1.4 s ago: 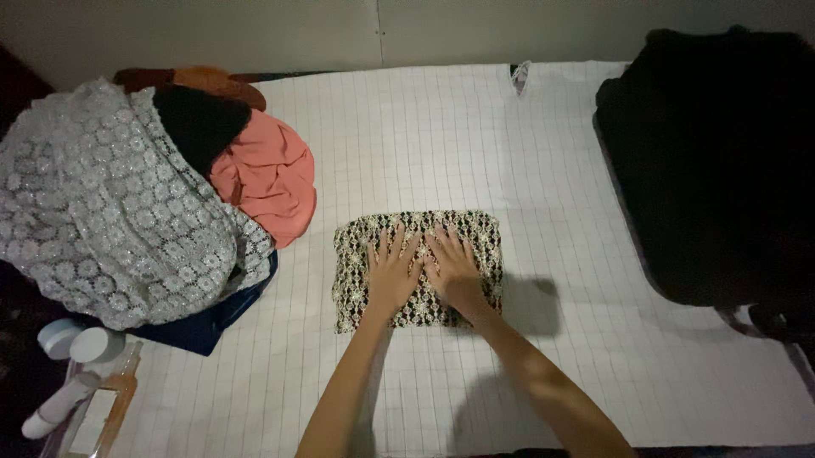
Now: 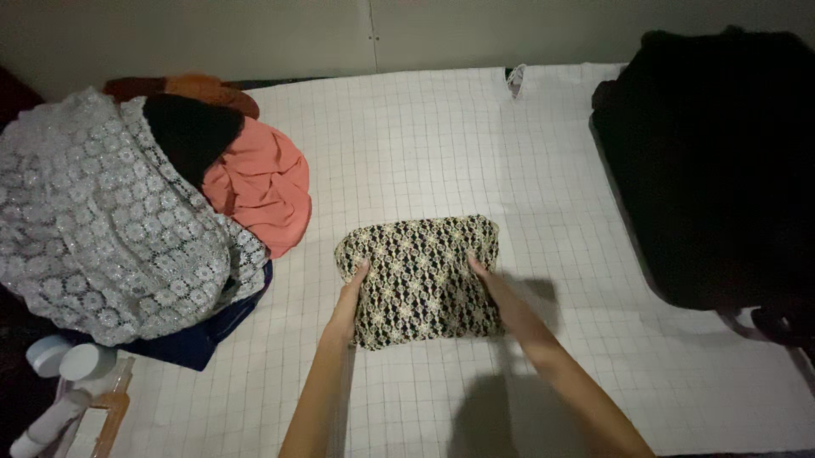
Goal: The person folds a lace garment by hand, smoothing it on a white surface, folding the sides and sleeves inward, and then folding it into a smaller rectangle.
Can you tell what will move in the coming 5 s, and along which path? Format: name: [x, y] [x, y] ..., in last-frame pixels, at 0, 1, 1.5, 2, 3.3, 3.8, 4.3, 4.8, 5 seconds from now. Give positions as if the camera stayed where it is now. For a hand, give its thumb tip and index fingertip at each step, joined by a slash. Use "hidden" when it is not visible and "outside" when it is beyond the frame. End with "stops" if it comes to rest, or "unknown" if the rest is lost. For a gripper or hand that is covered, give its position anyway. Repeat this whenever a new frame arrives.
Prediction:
folded black and gold lace garment: [419, 281] [418, 279] [420, 287] [437, 280] [434, 279] [384, 292] [321, 354] [204, 453] outside
left hand: [365, 262]/[383, 272] [346, 254]/[372, 256] [320, 274]/[352, 266] [331, 270]/[371, 259] [315, 277]/[339, 274] [247, 337]/[259, 308] [182, 409]/[227, 394] outside outside
right hand: [469, 262]/[465, 273] [483, 248]/[481, 244] [506, 238]/[493, 228] [538, 230]/[524, 225] [541, 227]/[521, 232] [490, 205]/[486, 207] [428, 250]/[426, 249] [285, 295]/[275, 295] [227, 341]/[256, 304]

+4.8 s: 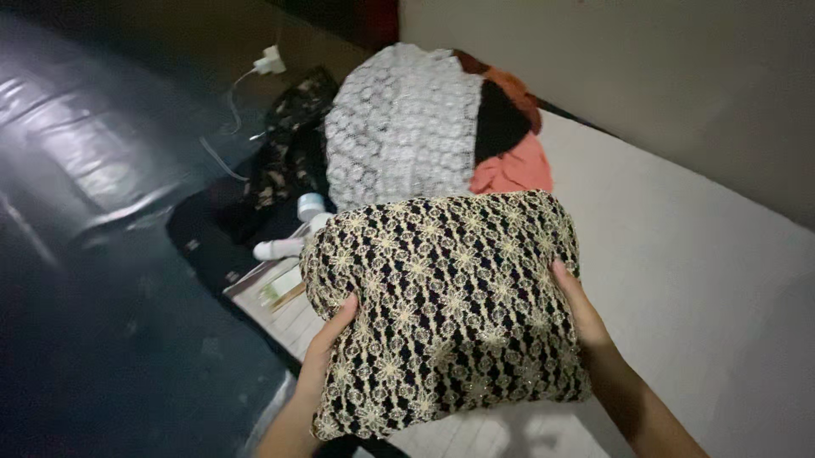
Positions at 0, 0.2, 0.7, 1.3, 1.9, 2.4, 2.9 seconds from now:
folded black and gold lace garment: [446, 312] [409, 317] [344, 314] [272, 327] [255, 323] [229, 289] [227, 284]
left hand: [354, 299]/[387, 302] [312, 313]/[348, 313] [246, 346]/[240, 359] [179, 376]/[159, 406] [170, 361]/[166, 383] [154, 317]/[154, 341] [160, 310]/[173, 332]
right hand: [560, 262]/[529, 261] [513, 260]/[511, 258] [420, 247]/[415, 254] [331, 252]/[334, 258] [305, 268]/[307, 280] [277, 239]/[276, 254] [271, 238]/[273, 254]

